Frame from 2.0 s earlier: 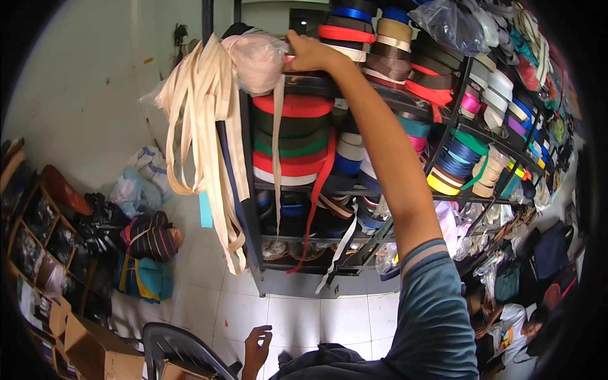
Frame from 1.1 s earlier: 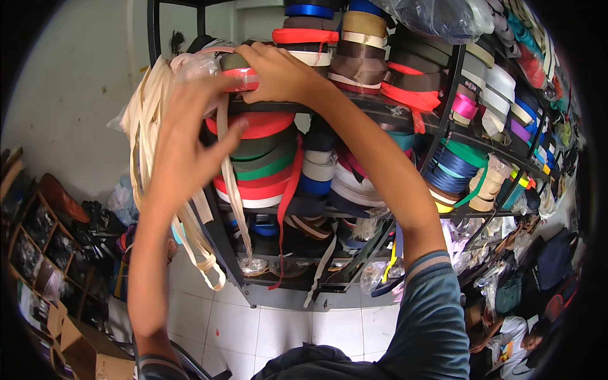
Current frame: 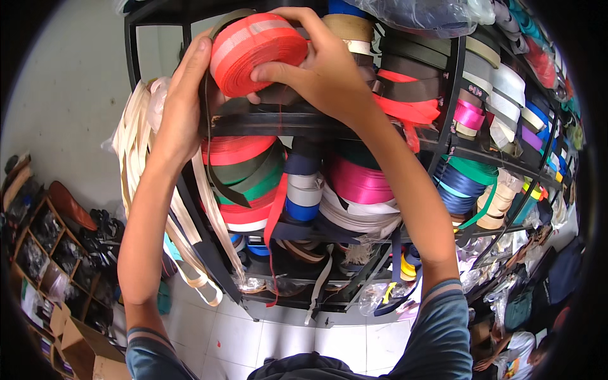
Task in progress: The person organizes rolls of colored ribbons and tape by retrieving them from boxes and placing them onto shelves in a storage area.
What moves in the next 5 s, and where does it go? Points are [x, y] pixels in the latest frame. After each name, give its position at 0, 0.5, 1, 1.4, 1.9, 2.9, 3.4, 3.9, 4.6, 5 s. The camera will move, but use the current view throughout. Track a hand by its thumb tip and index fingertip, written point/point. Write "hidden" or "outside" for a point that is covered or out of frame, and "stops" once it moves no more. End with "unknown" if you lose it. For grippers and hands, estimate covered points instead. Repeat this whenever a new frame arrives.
red webbing roll with pale stripe: [258, 54] [226, 52] [271, 22] [192, 17] outside outside [252, 2] [265, 1] [265, 1] hidden
olive webbing roll: [226, 24] [223, 62] [217, 8] [165, 36] [224, 16] [232, 3] [232, 11] [249, 20] [350, 6] [363, 17]
left hand: [198, 35]/[233, 28] [232, 68]/[230, 23] [215, 12]/outside [159, 41]/[167, 37] [210, 23]/[221, 2] [224, 4]/[228, 2] [225, 13]/[231, 7] [238, 30]/[240, 4] [328, 6]/outside [359, 8]/outside
right hand: [255, 74]/[273, 20] [290, 61]/[304, 31] [321, 44]/[348, 8] [239, 2]/outside outside outside outside [347, 16]/outside outside outside

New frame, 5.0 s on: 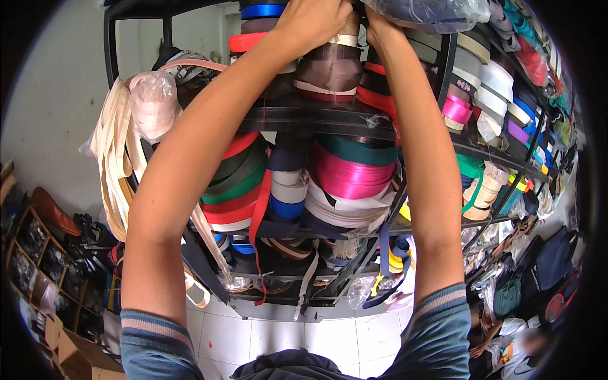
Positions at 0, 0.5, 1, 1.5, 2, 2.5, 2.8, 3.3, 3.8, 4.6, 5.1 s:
olive webbing roll: [353, 8] outside hidden hidden hidden hidden hidden hidden hidden hidden hidden
left hand: outside outside [339, 20]/outside [326, 61]/[329, 17] [232, 326]/[221, 313] unknown
right hand: outside outside outside [345, 33]/[367, 17] [294, 262]/[286, 241] outside unknown

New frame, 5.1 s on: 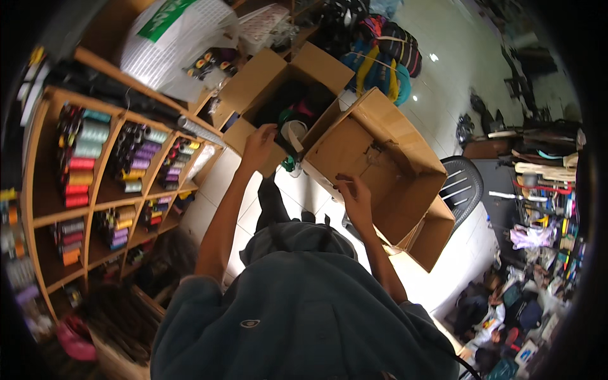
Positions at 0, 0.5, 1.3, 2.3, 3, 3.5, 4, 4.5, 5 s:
loosely wound white tape roll: [295, 132] [301, 140] [282, 107] [258, 76] [287, 143] [316, 179] [309, 170] [301, 169] [302, 147]
tightly wound white tape roll: hidden hidden hidden [274, 127] [274, 127] [274, 127] [274, 123] [274, 120] [253, 86]
left hand: [274, 133]/[276, 124] [299, 145]/[298, 133] [279, 104]/[284, 98] [244, 54]/[256, 45] [276, 133]/[279, 119] [306, 178]/[303, 165] [268, 144]/[271, 137] [272, 126]/[274, 118] [242, 87]/[250, 78]
right hand: [341, 184]/[340, 177] [310, 171]/[313, 166] [283, 111]/[300, 88] [281, 93]/[300, 80] [340, 145]/[345, 136] [344, 178]/[324, 171] [315, 157]/[324, 157] [309, 159]/[320, 159] [309, 138]/[323, 139]

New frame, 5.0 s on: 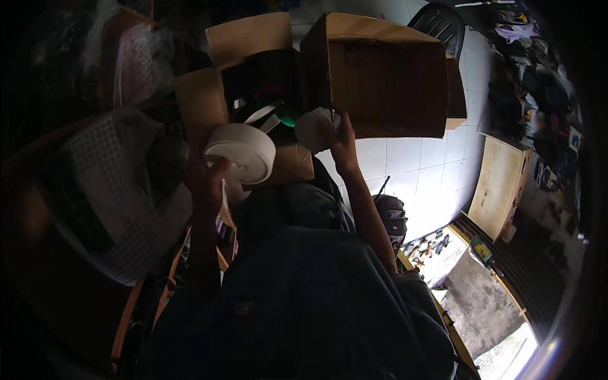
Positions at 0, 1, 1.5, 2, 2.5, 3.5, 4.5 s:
loosely wound white tape roll: [316, 130] [269, 107] [268, 122] [274, 118] stops
tightly wound white tape roll: [239, 154] outside outside [267, 273] [284, 270] [317, 223] [343, 155]
left hand: [226, 161]/[216, 141] outside outside [261, 259]/[239, 243] [276, 241]/[269, 221] [300, 209]/[291, 191] [327, 138]/[304, 132]
right hand: [322, 123]/[329, 107] [267, 99]/[269, 83] [262, 117]/[267, 97] [276, 254]/[267, 221] [287, 247]/[285, 224] [323, 192]/[317, 179] [327, 124]/[319, 123]

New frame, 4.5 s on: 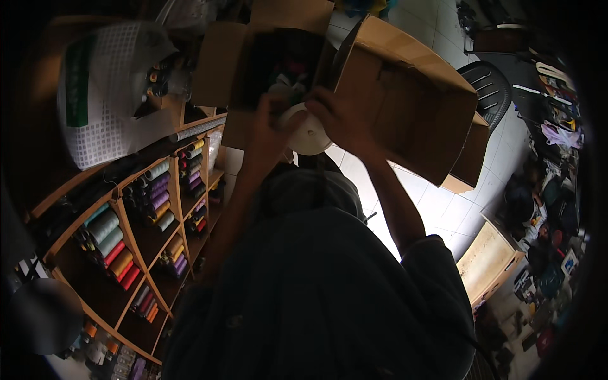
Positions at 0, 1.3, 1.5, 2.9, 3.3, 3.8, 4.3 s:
tightly wound white tape roll: [308, 130] [320, 115] [317, 121] [284, 103] [275, 131] [282, 134] [298, 146]
left hand: [303, 112]/[287, 101] [309, 112]/[309, 93] [312, 112]/[311, 91] [273, 90]/[283, 76] [283, 110]/[292, 102] [277, 102]/[292, 108] [282, 99]/[288, 83]
right hand: [312, 102]/[307, 101] [357, 110]/[334, 101] [340, 126]/[327, 115] [300, 90]/[302, 90] [304, 117]/[294, 111] [285, 131]/[296, 124] [299, 143]/[312, 135]

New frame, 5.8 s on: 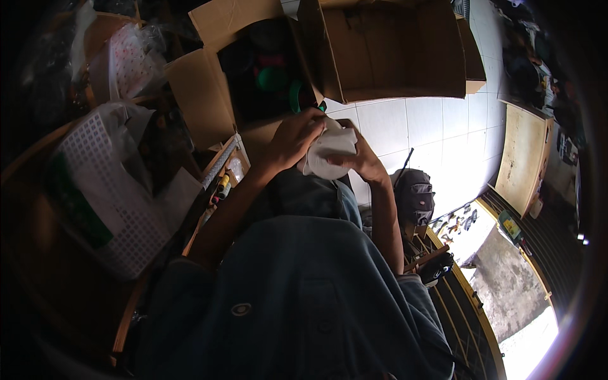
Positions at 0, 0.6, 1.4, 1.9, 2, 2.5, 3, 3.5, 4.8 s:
loosely wound white tape roll: [330, 152] [341, 153] [444, 206] [472, 249] [478, 250] [492, 243] hidden hidden hidden
tightly wound white tape roll: [331, 126] [326, 138] [444, 190] [482, 241] [487, 242] [500, 233] hidden hidden hidden
green webbing roll: [272, 79] [267, 75] [441, 182] [502, 253] [506, 252] [521, 232] [525, 205] [535, 196] [554, 140]
left hand: [320, 123]/[327, 122] [273, 77]/[252, 71] [431, 160]/[447, 124] [505, 233]/[511, 217] [507, 226]/[507, 216] [516, 218]/[513, 210] [524, 200]/[521, 191] [532, 182]/[532, 174] [546, 130]/[547, 126]
right hand: [329, 160]/[329, 125] [342, 156]/[341, 129] [453, 228]/[457, 170] [471, 265]/[488, 229] [477, 267]/[492, 232] [496, 252]/[499, 232] [513, 206]/[508, 186] [528, 198]/[524, 181] [548, 141]/[542, 133]

